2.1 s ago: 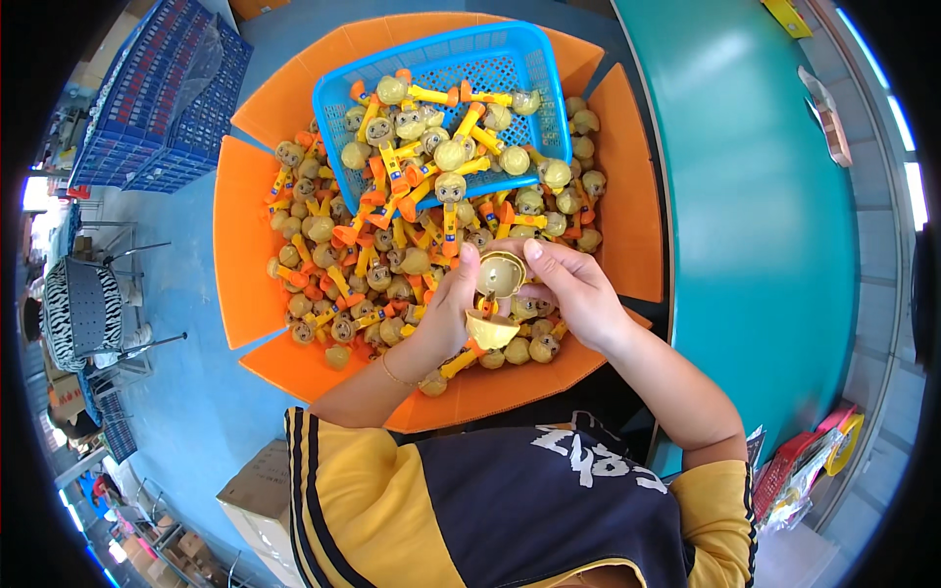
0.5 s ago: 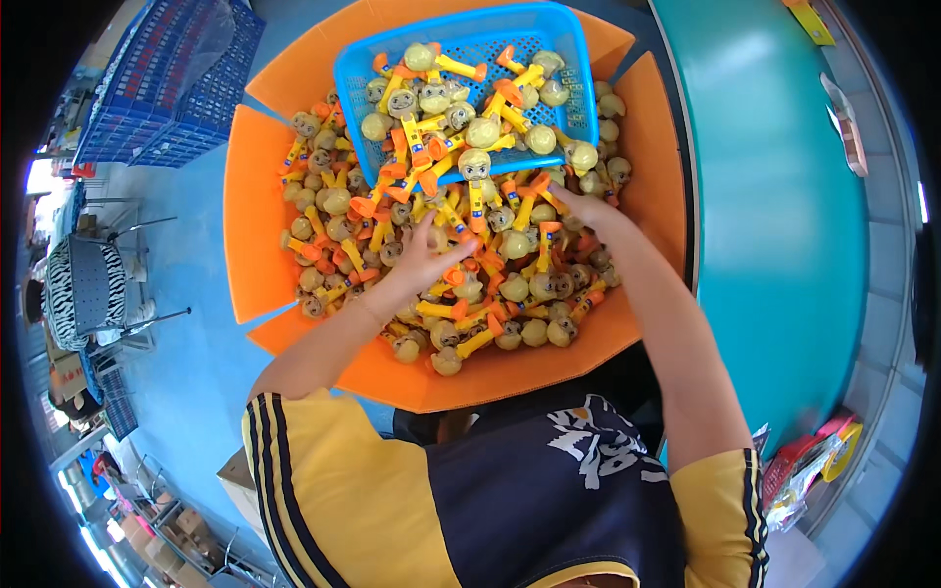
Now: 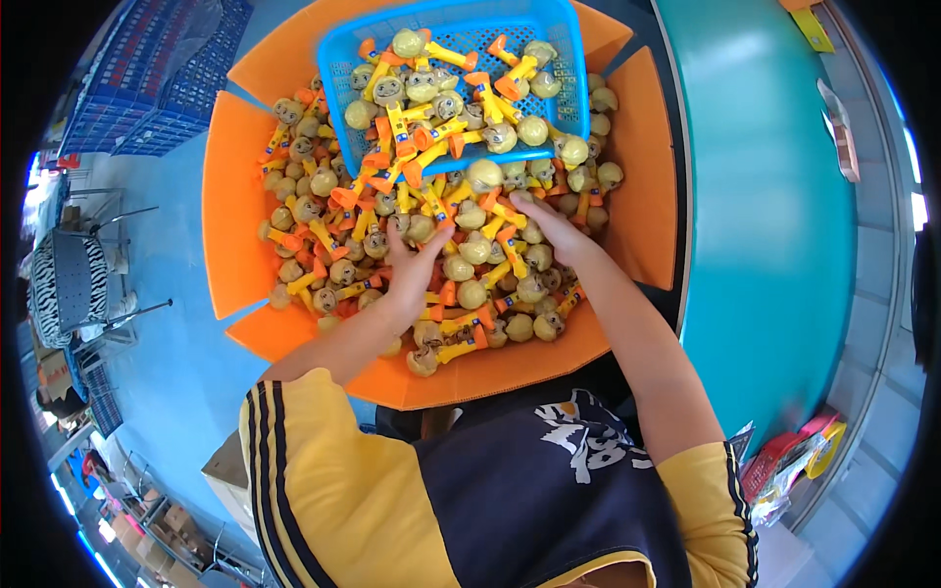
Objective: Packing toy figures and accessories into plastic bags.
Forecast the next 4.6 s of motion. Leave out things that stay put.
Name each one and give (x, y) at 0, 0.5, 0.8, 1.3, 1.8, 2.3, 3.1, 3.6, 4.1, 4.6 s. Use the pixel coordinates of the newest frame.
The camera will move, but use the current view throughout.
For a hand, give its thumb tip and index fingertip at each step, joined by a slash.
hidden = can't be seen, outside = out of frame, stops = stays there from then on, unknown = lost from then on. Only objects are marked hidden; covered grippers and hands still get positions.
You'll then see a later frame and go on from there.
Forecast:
bunch of yellow toy figures: (482, 243) (486, 265) (489, 129) hidden hidden hidden hidden hidden hidden hidden
bunch of yellow toy figures: hidden hidden hidden (486, 271) (501, 269) (489, 155) hidden hidden hidden hidden
bunch of yellow toy figures: hidden hidden hidden hidden hidden hidden (482, 262) (506, 265) (457, 186) hidden
left hand: (454, 232)/(399, 221) (485, 228)/(487, 225) (460, 91)/(464, 78) (432, 329)/(413, 270) (497, 263)/(446, 249) (460, 121)/(490, 127) (473, 268)/(421, 239) (506, 241)/(475, 243) (450, 165)/(448, 153) (404, 35)/(361, 8)
right hand: (514, 194)/(511, 196) (494, 204)/(476, 214) (518, 76)/(491, 84) (532, 213)/(547, 227) (518, 215)/(504, 225) (540, 100)/(509, 107) (506, 222)/(539, 222) (496, 211)/(509, 217) (470, 111)/(447, 153) (568, 44)/(576, 32)

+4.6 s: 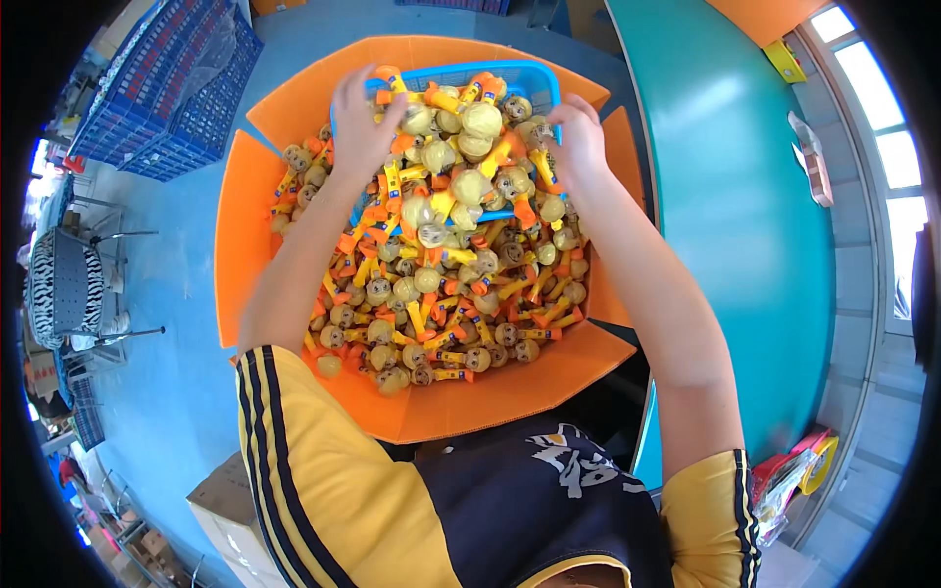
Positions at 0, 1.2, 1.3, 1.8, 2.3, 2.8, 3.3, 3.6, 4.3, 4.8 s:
blue plastic basket: (447, 147) (438, 165) (455, 160) (557, 152) (607, 153) (594, 138) (606, 157) (610, 154) (604, 147) (604, 147)
left hand: (409, 101)/(372, 71) (320, 186)/(325, 174) (336, 179)/(337, 163) (439, 170)/(433, 148) (510, 205)/(492, 198) (513, 191)/(511, 165) (511, 205)/(512, 190) (515, 222)/(510, 199) (542, 525)/(548, 528) (520, 479)/(509, 479)
right hand: (547, 110)/(554, 97) (571, 193)/(576, 178) (580, 177)/(587, 167) (676, 234)/(682, 219) (694, 262)/(690, 249) (658, 337)/(662, 316) (631, 363)/(635, 344) (635, 401)/(638, 382) (694, 485)/(695, 476) (688, 497)/(689, 487)

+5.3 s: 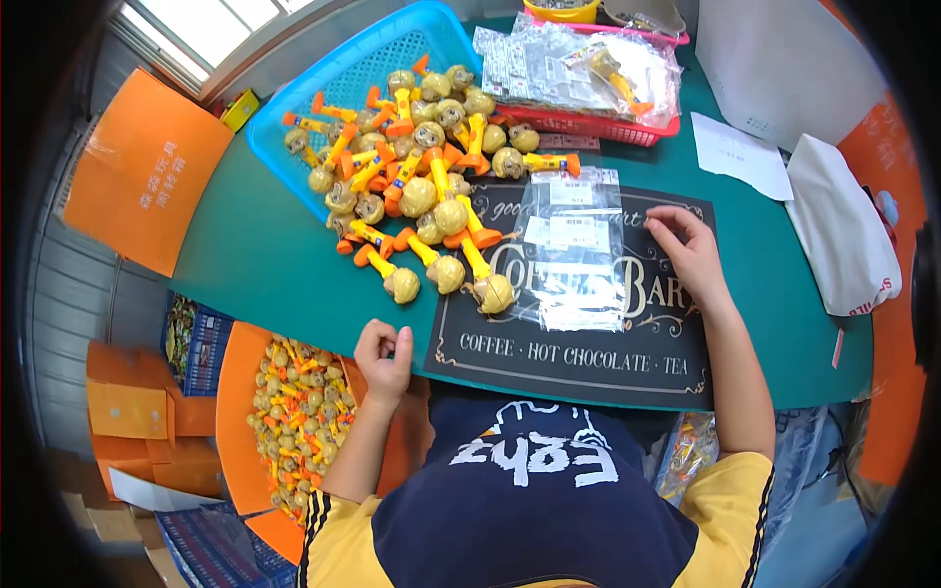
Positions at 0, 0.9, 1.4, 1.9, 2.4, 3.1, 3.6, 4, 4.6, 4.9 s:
yellow toy figure with blond head: (431, 226) (430, 216) (521, 285) (562, 277) (562, 277) (548, 286) (551, 283) (552, 297) (579, 268) (588, 255)
left hand: (408, 330)/(394, 345) (420, 231)/(397, 210) (487, 283)/(482, 228) (557, 277)/(551, 216) (537, 251)/(549, 202) (550, 263)/(533, 215) (548, 253)/(514, 249) (542, 269)/(540, 228) (553, 252)/(559, 231) (568, 243)/(585, 207)
right hand: (653, 225)/(648, 217) (620, 211)/(619, 204) (505, 290)/(490, 231) (549, 271)/(553, 216) (555, 257)/(551, 205) (556, 268)/(569, 225) (580, 221)/(563, 203) (578, 221)/(558, 211) (578, 232)/(590, 182) (596, 250)/(567, 248)

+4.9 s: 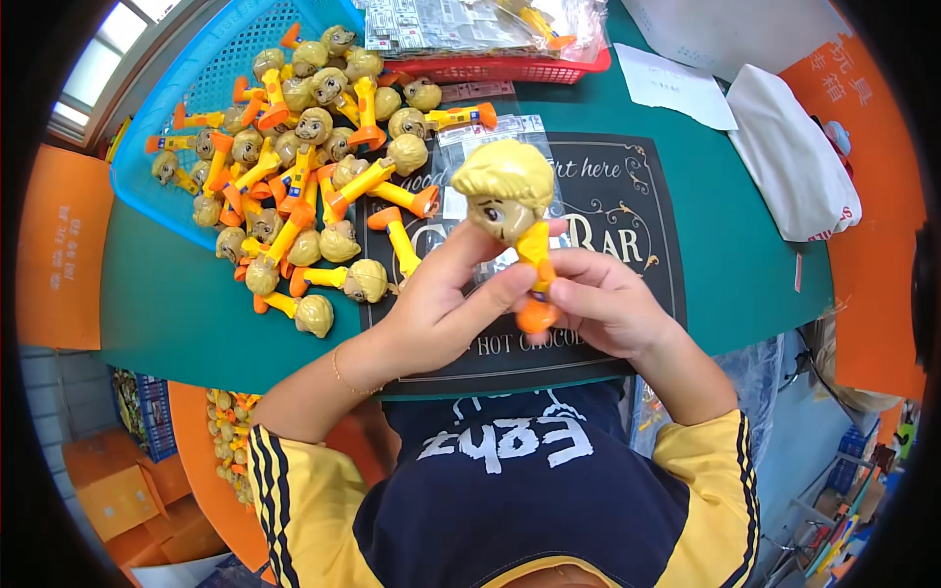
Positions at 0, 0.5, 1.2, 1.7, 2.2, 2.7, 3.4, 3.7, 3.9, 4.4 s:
yellow toy figure with blond head: (523, 235) (661, 216) (633, 217) (621, 223) (605, 248) (622, 276) (608, 287) (620, 268) (603, 276) (605, 275)
clear plastic bag with label: (503, 243) (535, 233) (538, 229) (529, 228) (530, 232) (531, 226) (532, 224) (529, 225) (523, 221) (534, 220)
left hand: (518, 274)/(533, 203) (517, 296)/(518, 246) (575, 293)/(564, 260) (566, 285)/(566, 268) (554, 282)/(557, 268) (573, 274)/(572, 265) (573, 271)/(574, 263) (561, 250)/(562, 241) (559, 254)/(558, 247) (576, 272)/(574, 267)
right hand: (562, 271)/(510, 263) (680, 246)/(646, 241) (657, 246)/(624, 239) (639, 251)/(610, 244) (632, 278)/(614, 268) (647, 295)/(638, 288) (640, 287)/(625, 284) (635, 295)/(639, 269) (618, 308)/(631, 274) (612, 305)/(620, 273)

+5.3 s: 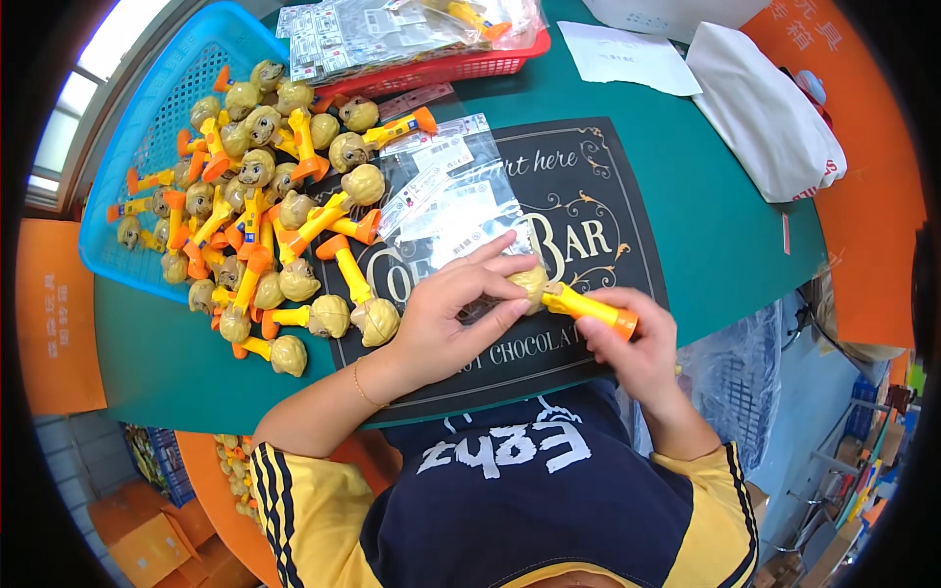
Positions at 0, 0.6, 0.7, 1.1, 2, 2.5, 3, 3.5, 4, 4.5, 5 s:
yellow toy figure with blond head: (568, 301) (575, 318) (567, 318) (534, 324) (502, 308) (518, 324) (505, 322) (512, 316) (522, 294) (535, 293) (544, 299)
clear plastic bag with label: (473, 247) (488, 251) (482, 249) (476, 247) (487, 249) (492, 272) (480, 268) (478, 268) (475, 267) (481, 248) (514, 241)
left hand: (513, 306)/(516, 294) (525, 341)/(550, 275) (528, 342)/(552, 281) (528, 337)/(529, 291) (516, 323)/(533, 291) (500, 318)/(534, 311) (495, 317)/(561, 287) (505, 317)/(551, 264) (484, 314)/(498, 240) (493, 291)/(515, 256) (548, 311)/(559, 300)
right hand: (577, 323)/(584, 299) (594, 341)/(602, 308) (584, 349)/(591, 315) (554, 359)/(553, 329) (521, 302)/(506, 298) (538, 338)/(535, 335) (534, 327)/(540, 299) (548, 369)/(556, 337) (553, 350)/(561, 306) (569, 344)/(579, 301) (579, 338)/(586, 299)

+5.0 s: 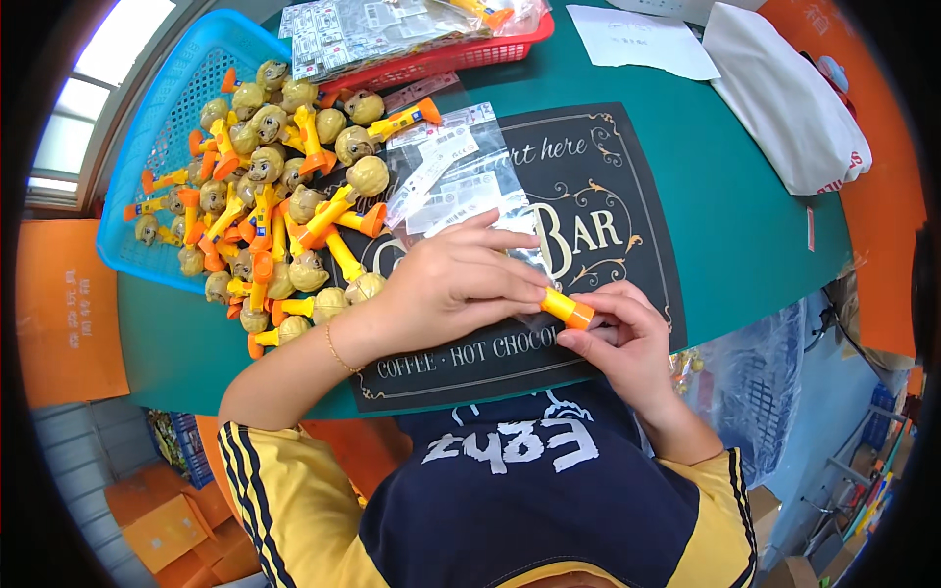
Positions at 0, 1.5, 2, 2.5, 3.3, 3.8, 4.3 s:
yellow toy figure with blond head: (537, 294) (500, 254) stops
clear plastic bag with label: (488, 238) (500, 262) (524, 257) (515, 263) (493, 269) (506, 272) (504, 262)
left hand: (524, 310)/(534, 299) (521, 325)/(546, 309) (515, 359)/(531, 347) (518, 362)/(540, 353) (508, 375)/(527, 363) (502, 367)/(516, 360) (508, 359)/(514, 351)
right hand: (562, 338)/(570, 298) (572, 305)/(589, 309) (583, 300)/(604, 306) (562, 336)/(572, 316) (542, 317)/(553, 302) (560, 363)/(562, 348) (535, 369)/(532, 355)

